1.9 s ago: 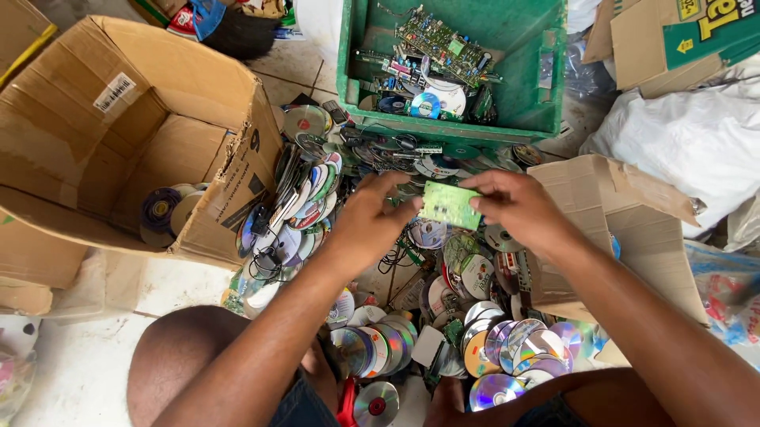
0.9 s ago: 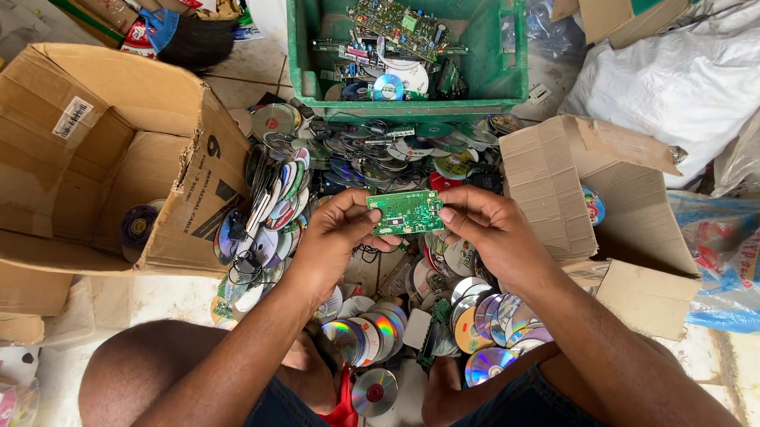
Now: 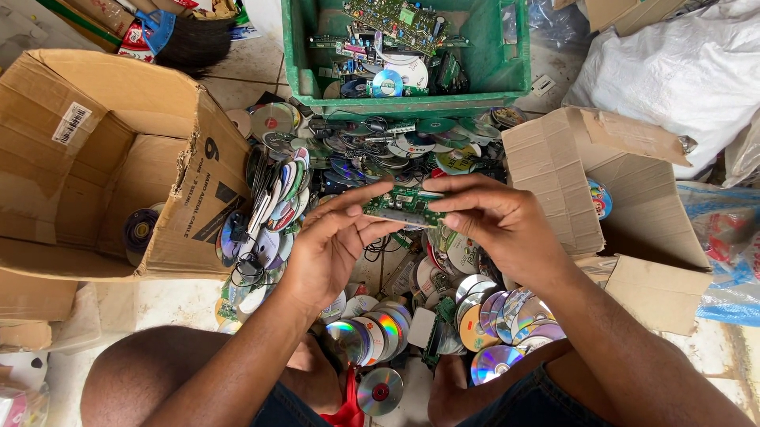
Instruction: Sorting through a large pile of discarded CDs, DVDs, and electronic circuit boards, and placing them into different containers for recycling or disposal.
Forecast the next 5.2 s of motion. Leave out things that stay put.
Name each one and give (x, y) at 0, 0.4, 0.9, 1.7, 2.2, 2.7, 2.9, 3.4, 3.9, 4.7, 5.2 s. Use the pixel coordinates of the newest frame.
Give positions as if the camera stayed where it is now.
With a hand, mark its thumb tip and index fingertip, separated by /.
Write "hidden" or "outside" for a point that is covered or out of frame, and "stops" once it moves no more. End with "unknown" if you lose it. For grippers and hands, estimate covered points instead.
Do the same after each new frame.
small rectangular green circuit board: (404, 205) (409, 206) (410, 208) (414, 126) (397, 86) (390, 85) stops
white-rimmed disc with blue picture label: (410, 212) (410, 212) (410, 212) (410, 212) (410, 212) (410, 212) (410, 212) (410, 212) (409, 212) (415, 207) (366, 154)
left hand: (359, 209)/(380, 183) (381, 221)/(374, 164) (383, 221)/(379, 167) (301, 255)/(298, 196) unknown
right hand: (445, 217)/(430, 204) (452, 219)/(438, 214) (453, 224)/(434, 217) (439, 127)/(443, 111) (414, 87)/(415, 79) (420, 102)/(417, 84) (416, 163)/(419, 152) (403, 237)/(403, 229) (420, 219)/(419, 197) (428, 199)/(430, 191) (385, 139)/(391, 119)

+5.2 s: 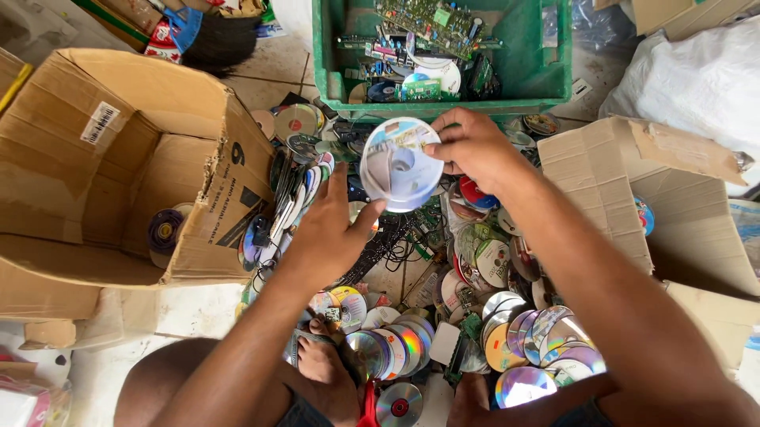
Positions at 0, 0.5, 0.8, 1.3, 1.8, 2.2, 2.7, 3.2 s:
white-rimmed disc with blue picture label: (401, 164) (447, 244) (446, 239) (445, 247) (452, 230) (430, 247) (436, 228) (435, 227)
left hand: (380, 200)/(344, 164) (403, 247)/(418, 212) (402, 242)/(421, 205) (401, 245)/(423, 203) (423, 246)/(423, 220) (391, 235)/(410, 190) (391, 224)/(407, 190) (388, 228)/(406, 193)
right hand: (425, 151)/(431, 130) (479, 251)/(481, 203) (469, 266)/(490, 194) (457, 293)/(478, 201) (439, 284)/(505, 198) (475, 247)/(466, 232) (452, 268)/(443, 259) (448, 267)/(437, 259)

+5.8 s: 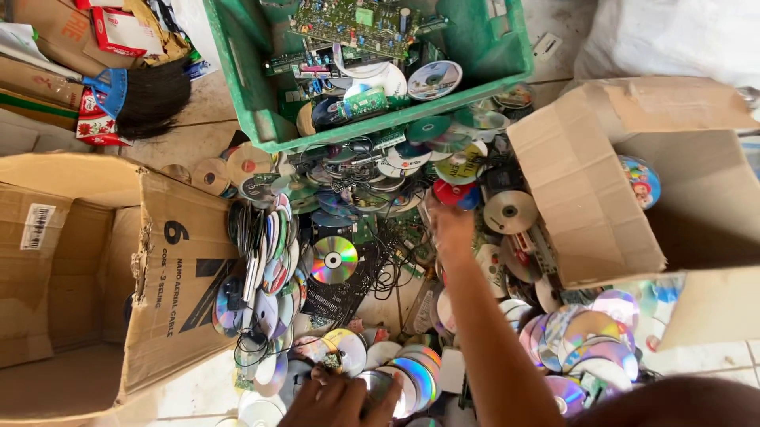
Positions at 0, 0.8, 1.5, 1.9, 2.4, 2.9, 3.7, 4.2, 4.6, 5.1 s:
narrow green circuit board with white connectors: hidden hidden hidden hidden (344, 294) (394, 340) (384, 335) (391, 328) (399, 329) (423, 338)
left hand: (377, 399)/(396, 373) outside/(378, 398) (357, 419)/(373, 370) (359, 417)/(371, 373) (330, 338)/(319, 296) (369, 364)/(375, 317) (360, 351)/(334, 286) (367, 352)/(346, 292) (377, 354)/(365, 300) (398, 361)/(397, 340)
right hand: (425, 198)/(430, 196) (394, 321)/(405, 307) (404, 309)/(396, 292) (385, 308)/(397, 299) (367, 277)/(343, 259) (436, 348)/(420, 324) (430, 353)/(419, 333) (439, 340)/(429, 294) (439, 333)/(434, 293) (450, 328)/(453, 277)

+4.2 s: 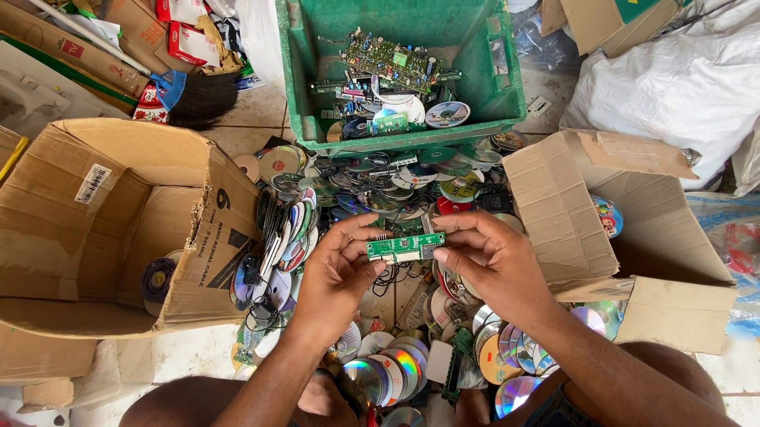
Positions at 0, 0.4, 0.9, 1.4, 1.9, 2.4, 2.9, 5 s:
narrow green circuit board with white connectors: (405, 247) (410, 249) (426, 258) (407, 244) (408, 248) (410, 246) (411, 248) (397, 127)
left hand: (384, 265)/(376, 218) (390, 271)/(387, 229) (405, 281)/(406, 264) (412, 284)/(400, 270) (379, 255)/(375, 246) (383, 260)/(375, 253) (385, 261)/(376, 255) (382, 306)/(373, 305)
right hand: (439, 257)/(435, 224) (440, 249)/(439, 221) (448, 243)/(453, 210) (424, 279)/(417, 247) (436, 257)/(424, 232) (443, 240)/(438, 228) (445, 242)/(441, 230) (421, 121)/(420, 121)

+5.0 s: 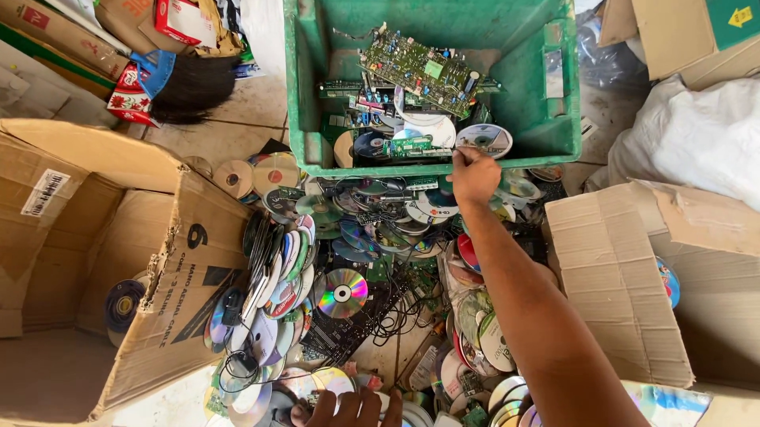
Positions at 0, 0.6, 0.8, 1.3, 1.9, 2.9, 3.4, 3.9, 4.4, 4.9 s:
hard disk drive: hidden hidden hidden (376, 277) (469, 260) outside outside outside stops
left hand: (394, 402)/(383, 402) outside/(391, 409) outside/(390, 408) outside (384, 397)/(382, 364) outside/(391, 389) outside outside/(443, 419) outside/(448, 400) outside/(446, 400)
right hand: (456, 150)/(455, 150) (413, 290)/(410, 286) (385, 281)/(395, 277) (380, 279)/(396, 278) (471, 275)/(482, 257) outside/(564, 376) outside/(565, 422) outside/(498, 411) outside/(492, 411) outside/(492, 405)

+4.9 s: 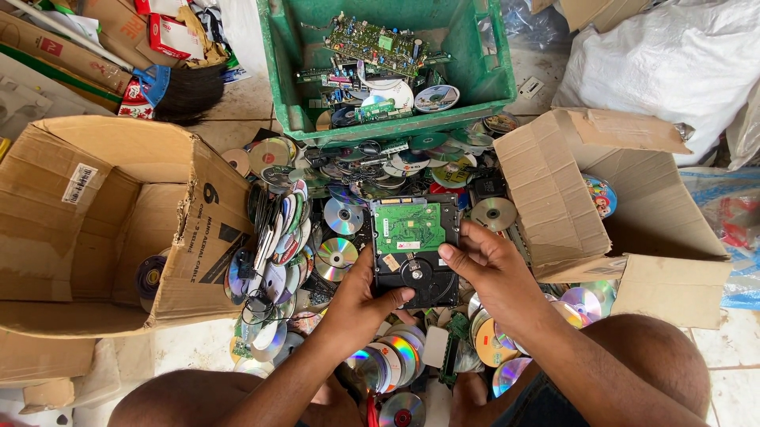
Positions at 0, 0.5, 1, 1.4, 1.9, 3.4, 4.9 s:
hard disk drive: (416, 253) (416, 253) (416, 253) (415, 252) (416, 250) (424, 275) (333, 110)
left hand: (412, 291)/(402, 242) (411, 290)/(402, 242) (412, 290)/(401, 240) (412, 291)/(403, 242) (411, 288)/(401, 241) (392, 285)/(390, 248) unknown
right hand: (441, 250)/(429, 231) (440, 250)/(429, 228) (441, 249)/(429, 230) (442, 249)/(430, 230) (442, 248)/(429, 228) (482, 223)/(447, 238) (349, 114)/(355, 108)

